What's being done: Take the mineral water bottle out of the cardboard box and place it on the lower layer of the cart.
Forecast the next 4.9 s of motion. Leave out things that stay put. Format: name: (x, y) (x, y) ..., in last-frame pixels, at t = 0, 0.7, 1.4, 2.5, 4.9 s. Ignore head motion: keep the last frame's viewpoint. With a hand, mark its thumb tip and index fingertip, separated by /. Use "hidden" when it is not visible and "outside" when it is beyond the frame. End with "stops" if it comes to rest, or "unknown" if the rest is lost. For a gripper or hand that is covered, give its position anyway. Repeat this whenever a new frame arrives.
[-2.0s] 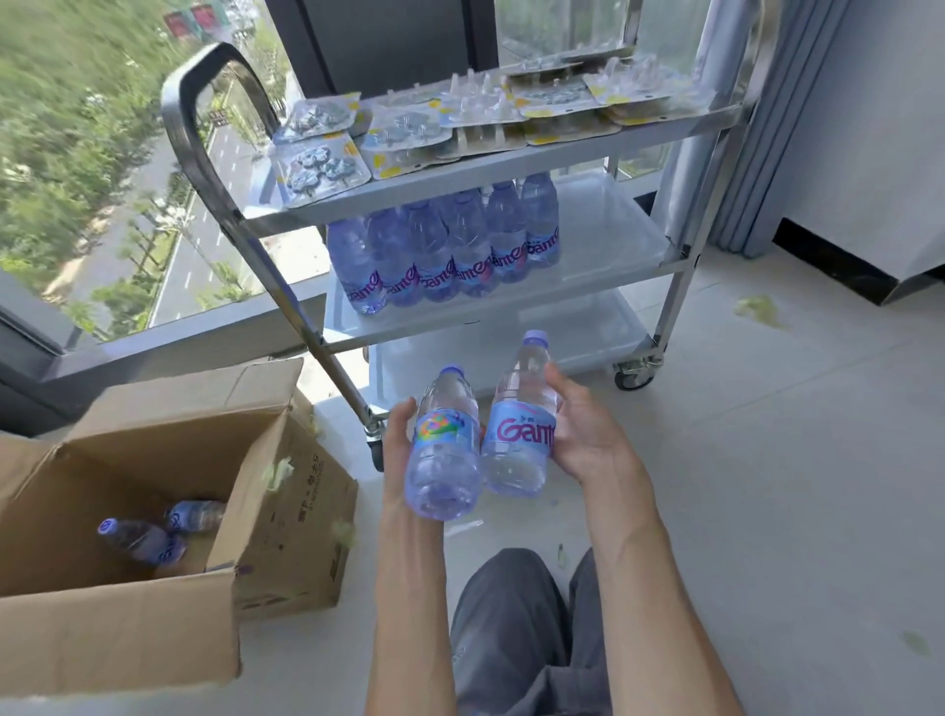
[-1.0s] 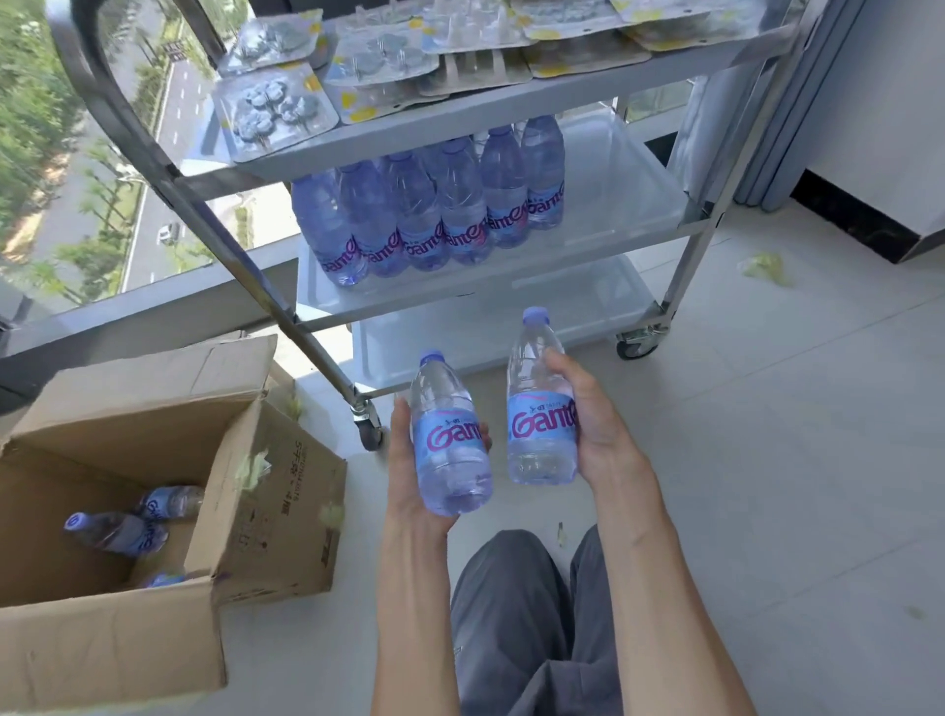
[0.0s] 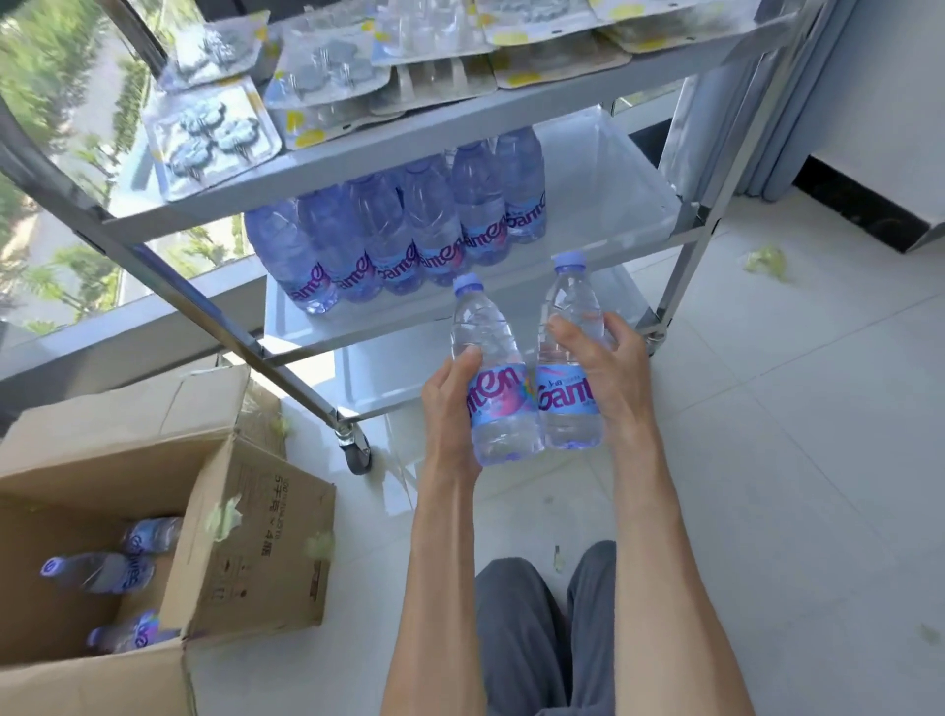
clear Ganten water bottle: (495, 376) (530, 210) (529, 189) (529, 206) (529, 206)
clear Ganten water bottle: (569, 356) (612, 213) (581, 168) (577, 189) (577, 189)
clear Ganten water bottle: (133, 635) hidden hidden hidden (113, 603)
left hand: (494, 348)/(500, 355) (570, 208)/(526, 186) (566, 195)/(508, 176) (500, 268)/(488, 263) (175, 579)/(164, 627)
right hand: (554, 315)/(570, 325) (587, 207)/(631, 177) (574, 169)/(606, 144) (611, 265)/(624, 238) (184, 539)/(192, 539)

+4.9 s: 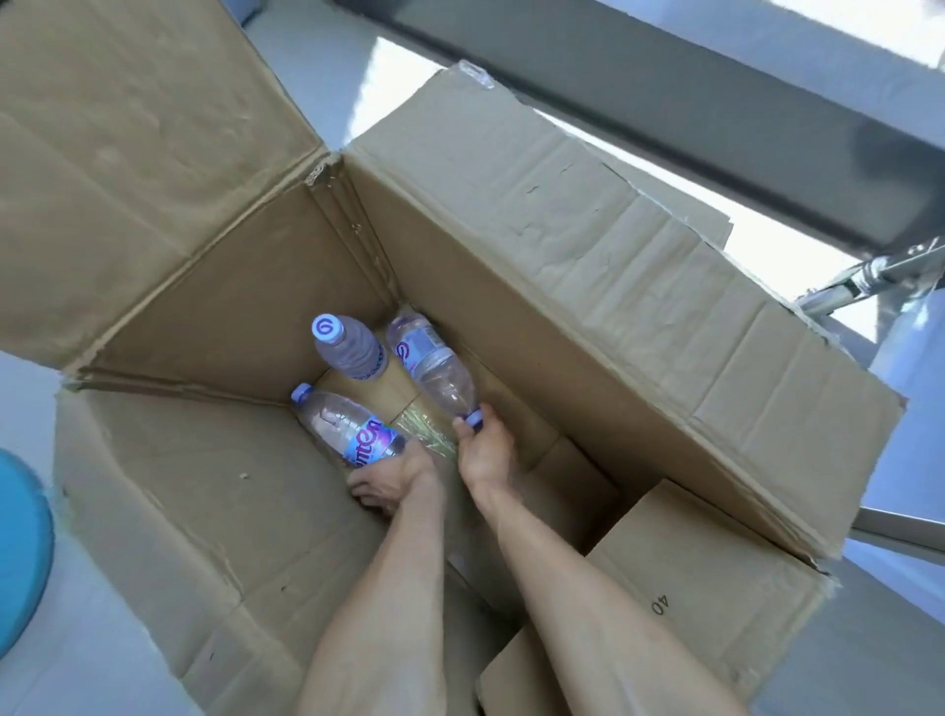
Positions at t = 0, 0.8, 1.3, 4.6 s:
clear Ganten water bottle: (351, 428) (441, 459) hidden hidden
clear Ganten water bottle: (433, 365) (795, 651) hidden hidden
left hand: (410, 436)/(365, 471) (492, 468)/(452, 453) unknown
right hand: (461, 420)/(467, 428) (828, 442)/(810, 461) unknown

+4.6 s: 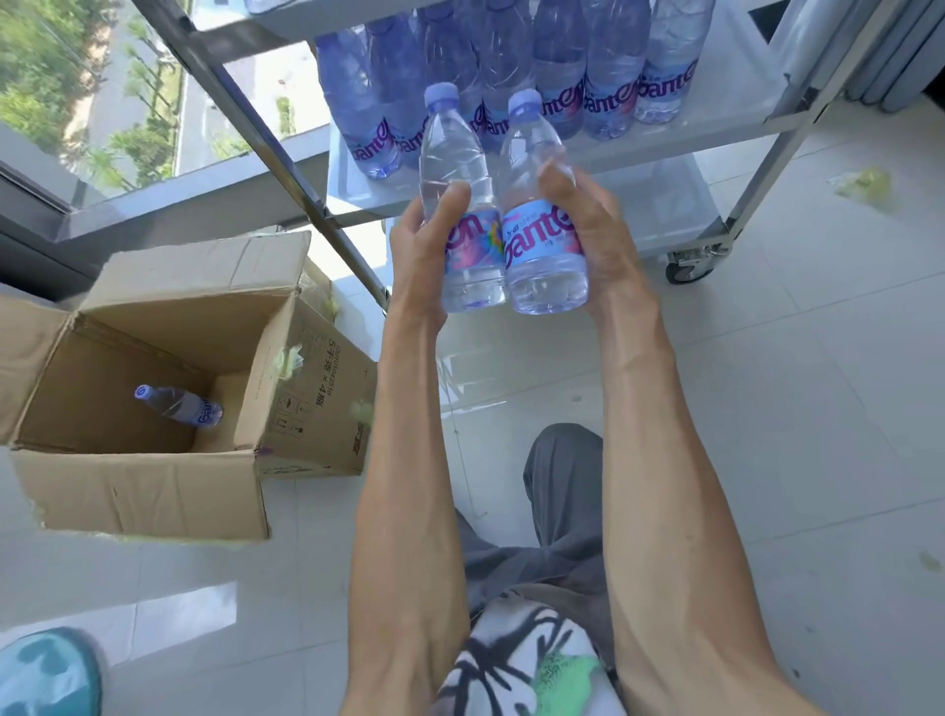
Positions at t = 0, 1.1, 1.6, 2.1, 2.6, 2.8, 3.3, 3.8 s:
clear Ganten water bottle: (461, 207) (619, 76) (671, 39) (684, 32) (677, 36) (674, 37) (669, 30) (666, 39)
clear Ganten water bottle: (539, 211) (709, 80) (763, 2) (759, 6) (755, 9) (755, 11) (754, 9) (748, 18)
left hand: (473, 194)/(469, 206) (652, 95)/(621, 79) (709, 57)/(653, 35) (721, 48)/(655, 34) (696, 71)/(654, 77) (689, 70)/(652, 78) (684, 66)/(659, 86) (650, 95)/(653, 100)
right hand: (531, 182)/(532, 182) (671, 98)/(735, 64) (737, 36)/outside (744, 20)/outside (739, 31)/(772, 22) (739, 31)/(772, 23) (735, 37)/(770, 24) (786, 26)/(759, 39)

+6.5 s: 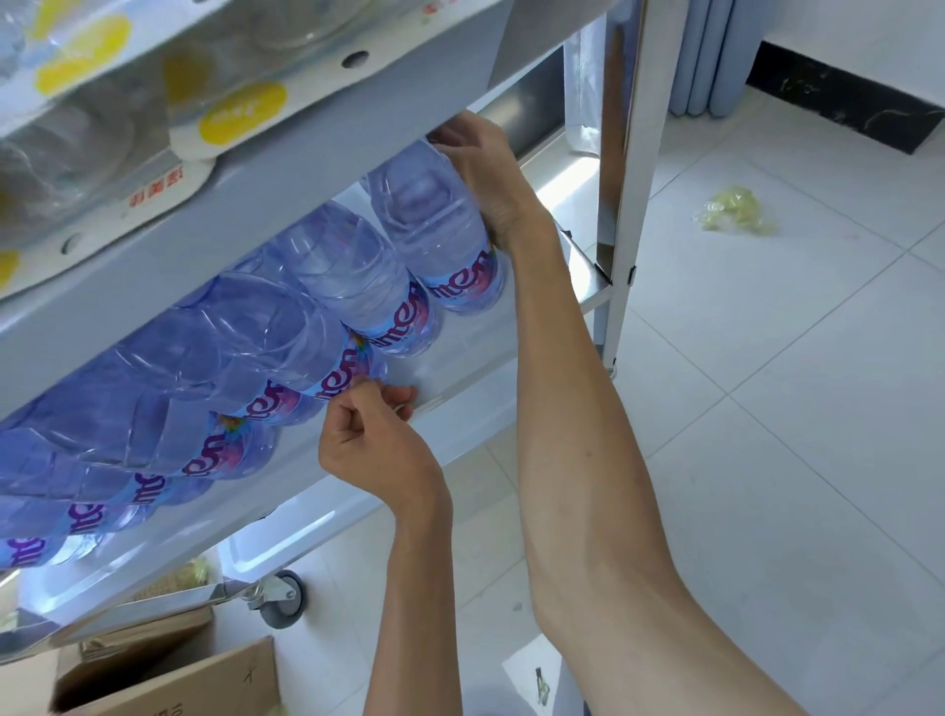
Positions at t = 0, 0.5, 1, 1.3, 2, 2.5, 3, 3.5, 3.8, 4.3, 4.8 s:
left hand: (354, 378)/(385, 390) (361, 386)/(389, 398) (327, 389)/(314, 395) (320, 403)/(316, 403) (202, 664)/(172, 639) outside outside outside outside outside outside

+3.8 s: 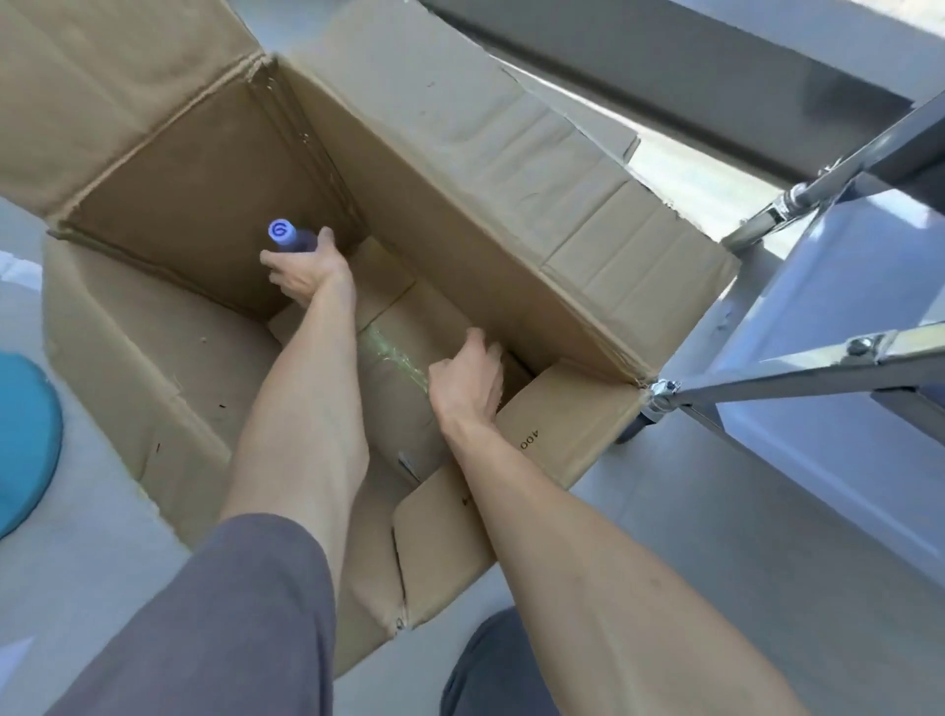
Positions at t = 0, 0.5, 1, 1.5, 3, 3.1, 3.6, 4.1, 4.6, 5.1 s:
clear Ganten water bottle: (297, 242) (304, 254) (376, 325) (456, 494) hidden hidden hidden hidden hidden hidden
left hand: (326, 227)/(272, 256) (340, 251)/(299, 267) (401, 324)/(365, 342) (528, 658)/(472, 604) unknown
right hand: (456, 370)/(466, 343) (457, 363)/(466, 344) (500, 349)/(488, 309) (804, 564)/(763, 501) unknown

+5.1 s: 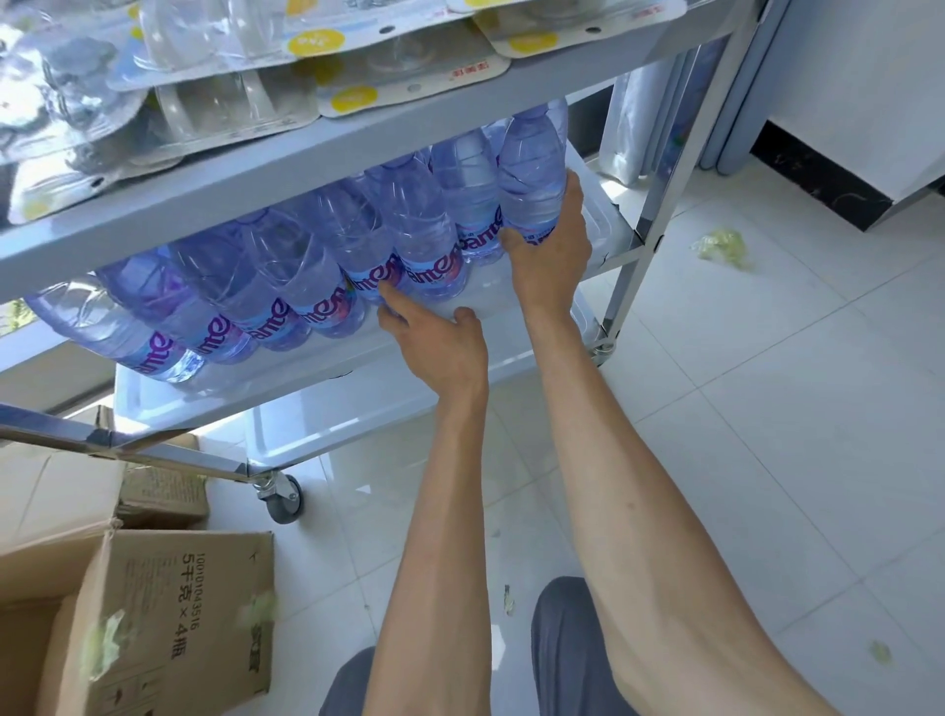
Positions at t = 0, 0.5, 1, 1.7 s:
left hand: (458, 310)/(380, 284) (444, 304)/(365, 286) (443, 302)/(367, 283) (404, 337)/(366, 316)
right hand: (503, 209)/(556, 174) (585, 175)/(572, 164) (568, 170)/(557, 158) (532, 299)/(552, 267)

